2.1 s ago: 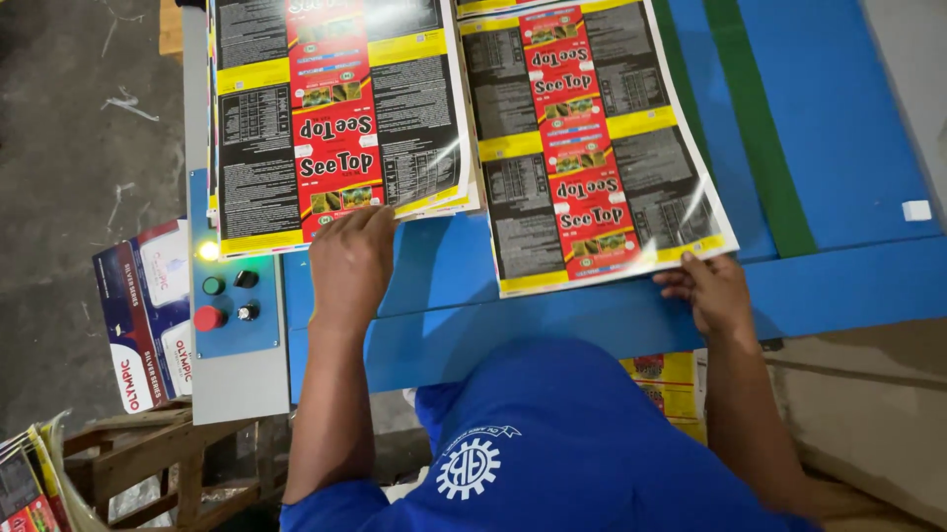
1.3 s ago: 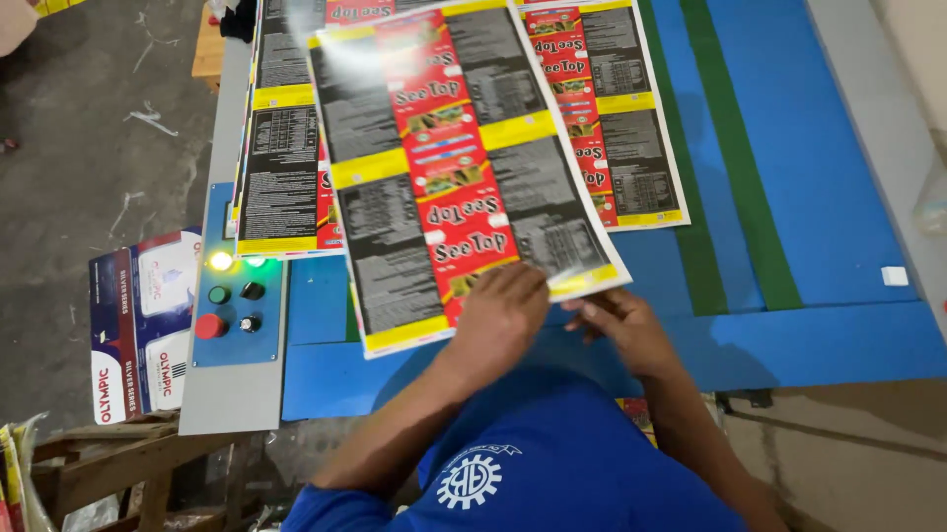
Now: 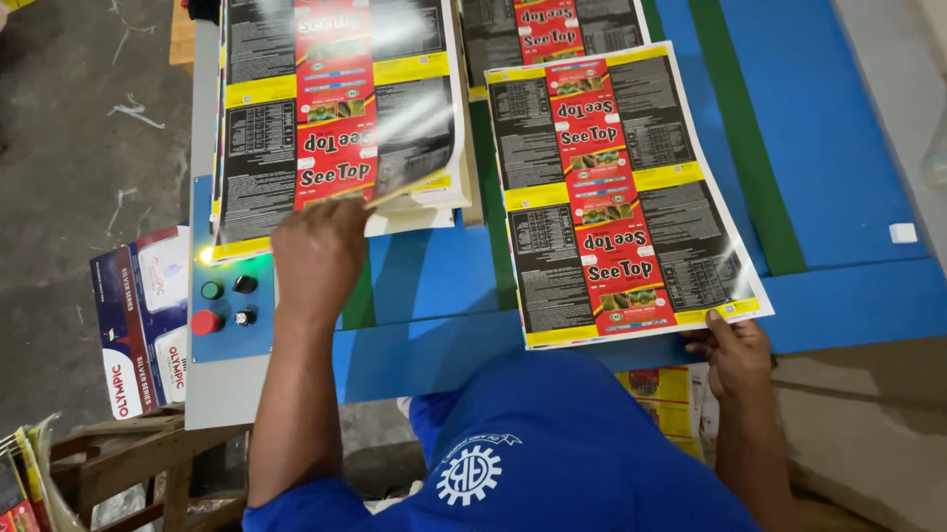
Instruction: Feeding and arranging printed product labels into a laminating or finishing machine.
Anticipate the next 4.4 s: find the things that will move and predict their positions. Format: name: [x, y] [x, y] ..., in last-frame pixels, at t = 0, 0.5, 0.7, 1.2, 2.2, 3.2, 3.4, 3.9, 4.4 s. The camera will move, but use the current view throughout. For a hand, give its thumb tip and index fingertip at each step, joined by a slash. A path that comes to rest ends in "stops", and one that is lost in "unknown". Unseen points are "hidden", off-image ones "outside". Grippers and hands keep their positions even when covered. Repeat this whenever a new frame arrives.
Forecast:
printed See Top label sheet: [601, 186] [585, 178] [579, 164] [561, 27] [561, 27] [561, 27] [561, 27] hidden hidden
printed See Top label sheet: [334, 81] [346, 85] [349, 91] [351, 103] [576, 150] [598, 179] [593, 165] [587, 114] [587, 114]
printed See Top label sheet: hidden hidden hidden [450, 156] [450, 156] [356, 107] [360, 105] [364, 112] [462, 144]
left hand: [366, 216]/[358, 220] [388, 241]/[388, 232] [384, 239]/[385, 234] [364, 238]/[362, 220] [429, 271]/[413, 226] [410, 254]/[408, 244] [413, 255]/[409, 240] [394, 244]/[390, 224] [558, 321]/[555, 282]
right hand: [713, 313]/[708, 308] [693, 306]/[685, 301] [677, 282]/[671, 279] [666, 270]/[664, 253] [708, 292]/[701, 285] [705, 311]/[696, 304] [685, 295]/[676, 291] [674, 285]/[673, 266] [605, 279]/[595, 274]

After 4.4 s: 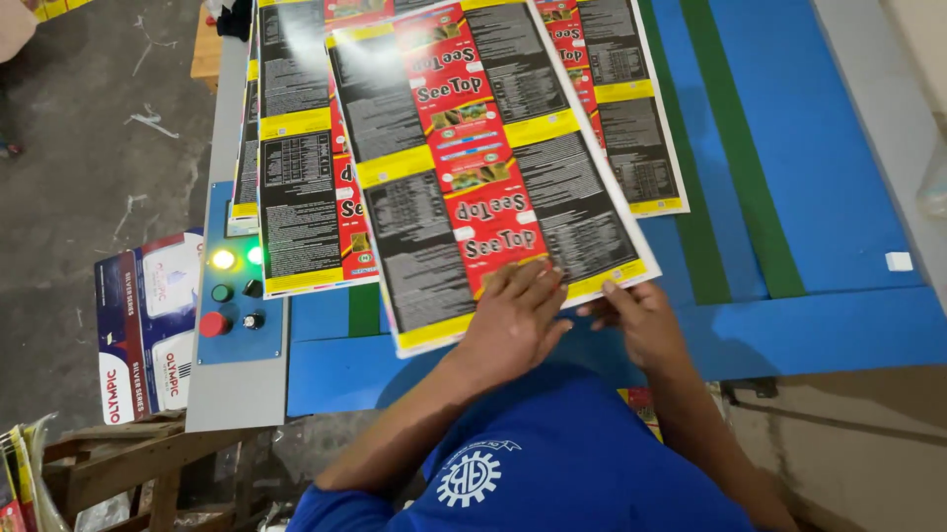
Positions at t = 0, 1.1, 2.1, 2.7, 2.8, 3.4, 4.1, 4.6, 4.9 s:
printed See Top label sheet: [471, 149] [605, 194] [586, 155] [579, 40] [579, 40] [579, 40] [579, 40] [579, 40] hidden
printed See Top label sheet: [308, 124] [370, 105] [387, 114] [455, 138] [468, 146] [593, 165] [609, 196] [602, 188] [593, 168]
printed See Top label sheet: hidden hidden hidden [293, 75] [293, 75] [293, 75] [349, 47] [380, 101] [381, 104]
left hand: [561, 324]/[559, 286] [395, 220]/[381, 226] [429, 250]/[423, 240] [547, 303]/[549, 281] [560, 313]/[562, 288] [428, 228]/[391, 180] [387, 182]/[378, 175] [426, 237]/[414, 250] [430, 241]/[423, 245]
right hand: [608, 285]/[598, 280] [722, 328]/[712, 322] [687, 273]/[679, 267] [595, 299]/[584, 281] [593, 298]/[580, 284] [708, 317]/[704, 309] [719, 329]/[712, 322] [707, 329]/[700, 322] [688, 289]/[680, 286]

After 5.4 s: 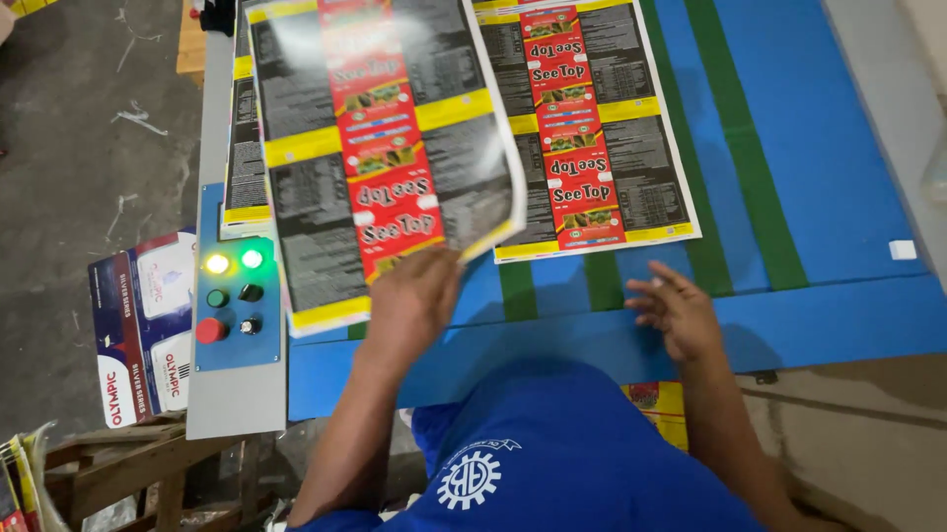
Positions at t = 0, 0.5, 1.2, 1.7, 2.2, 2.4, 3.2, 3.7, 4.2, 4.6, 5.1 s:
printed See Top label sheet: [379, 130] [445, 164] [598, 171] [595, 196] [583, 181] [580, 162] outside stops
printed See Top label sheet: [247, 133] [247, 133] [247, 133] [314, 60] [357, 106] [358, 114] [337, 152] [552, 134] [588, 191] [578, 201] [554, 170]
left hand: [455, 268]/[452, 252] [555, 319]/[549, 284] [433, 226]/[389, 177] [392, 190]/[380, 187] [417, 237]/[408, 249] [420, 245]/[412, 251] [551, 307]/[547, 292] [440, 232]/[430, 202] [437, 235]/[405, 192] [390, 200]/[388, 203] [374, 226]/[369, 234]
right hand: [656, 281]/[651, 265] [610, 284]/[601, 276] [724, 312]/[722, 306] [719, 318]/[715, 311] [700, 303]/[693, 299] [691, 272]/[682, 273] [607, 272]/[592, 272] [727, 282]/[722, 277] [739, 308]/[745, 293] [731, 311]/[728, 314] [691, 306]/[684, 312]

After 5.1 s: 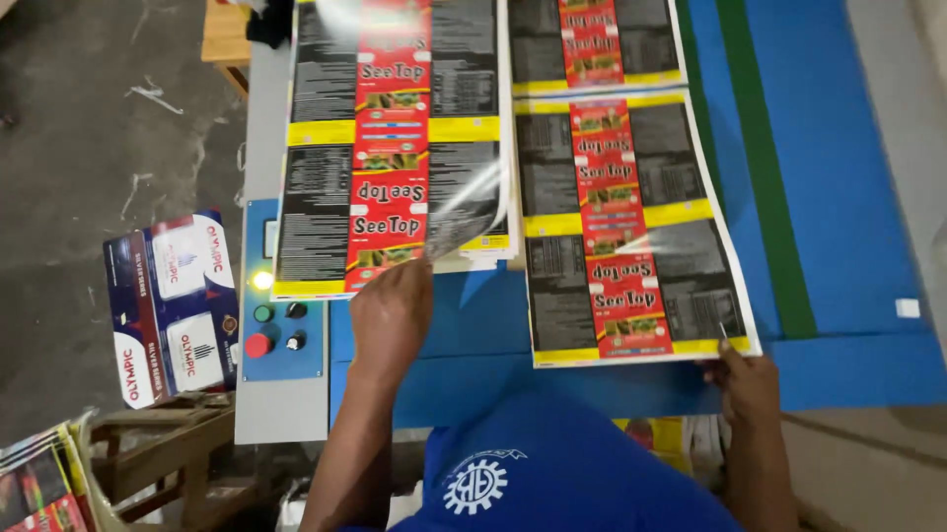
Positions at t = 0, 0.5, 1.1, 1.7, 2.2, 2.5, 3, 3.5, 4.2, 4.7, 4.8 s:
printed See Top label sheet: [613, 220] [604, 165] [503, 34] [503, 34] [503, 34] [503, 34] [503, 34] [503, 34] hidden hidden hidden
printed See Top label sheet: [392, 132] [386, 129] [446, 214] [604, 207] [628, 249] [627, 250] [616, 237] [602, 169] [594, 95] stops
printed See Top label sheet: hidden hidden [315, 126] [315, 126] [379, 132] [362, 132] [394, 142] [417, 144] [482, 182] [592, 185] [605, 201]
left hand: [426, 273]/[419, 280] [453, 298]/[449, 283] [569, 360]/[566, 342] [471, 312]/[433, 256] [445, 284]/[427, 253] [417, 260]/[414, 258] [441, 291]/[438, 293] [445, 295]/[443, 285] [554, 342]/[551, 320] [224, 360]/[215, 358] [244, 350]/[235, 351]
right hand: [725, 345]/[716, 350] [718, 305]/[713, 299] [636, 322]/[631, 316] [756, 334]/[761, 314] [760, 349]/[767, 331] [756, 354]/[762, 338] [729, 357]/[727, 357] [696, 268]/[693, 268] [598, 304]/[592, 288] [712, 321]/[711, 313] [716, 333]/[714, 318]

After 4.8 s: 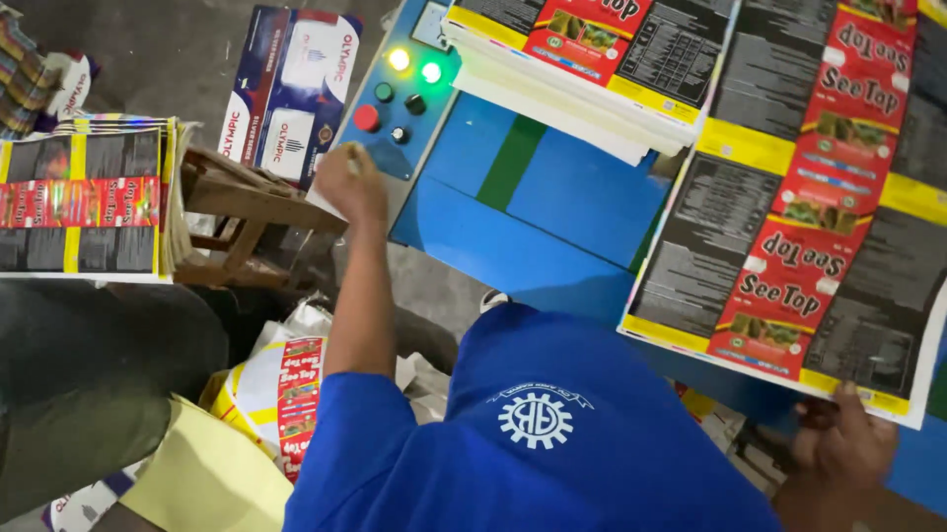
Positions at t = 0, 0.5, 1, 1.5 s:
printed See Top label sheet: [836, 173] [791, 225] [807, 183] [821, 137]
left hand: [358, 148]/[351, 145] [404, 138]/[386, 126] [399, 137]/[383, 134] [399, 144]/[378, 136]
right hand: [844, 386]/[852, 372] [824, 415]/[827, 408] [812, 366]/[808, 360] [834, 331]/[823, 321]

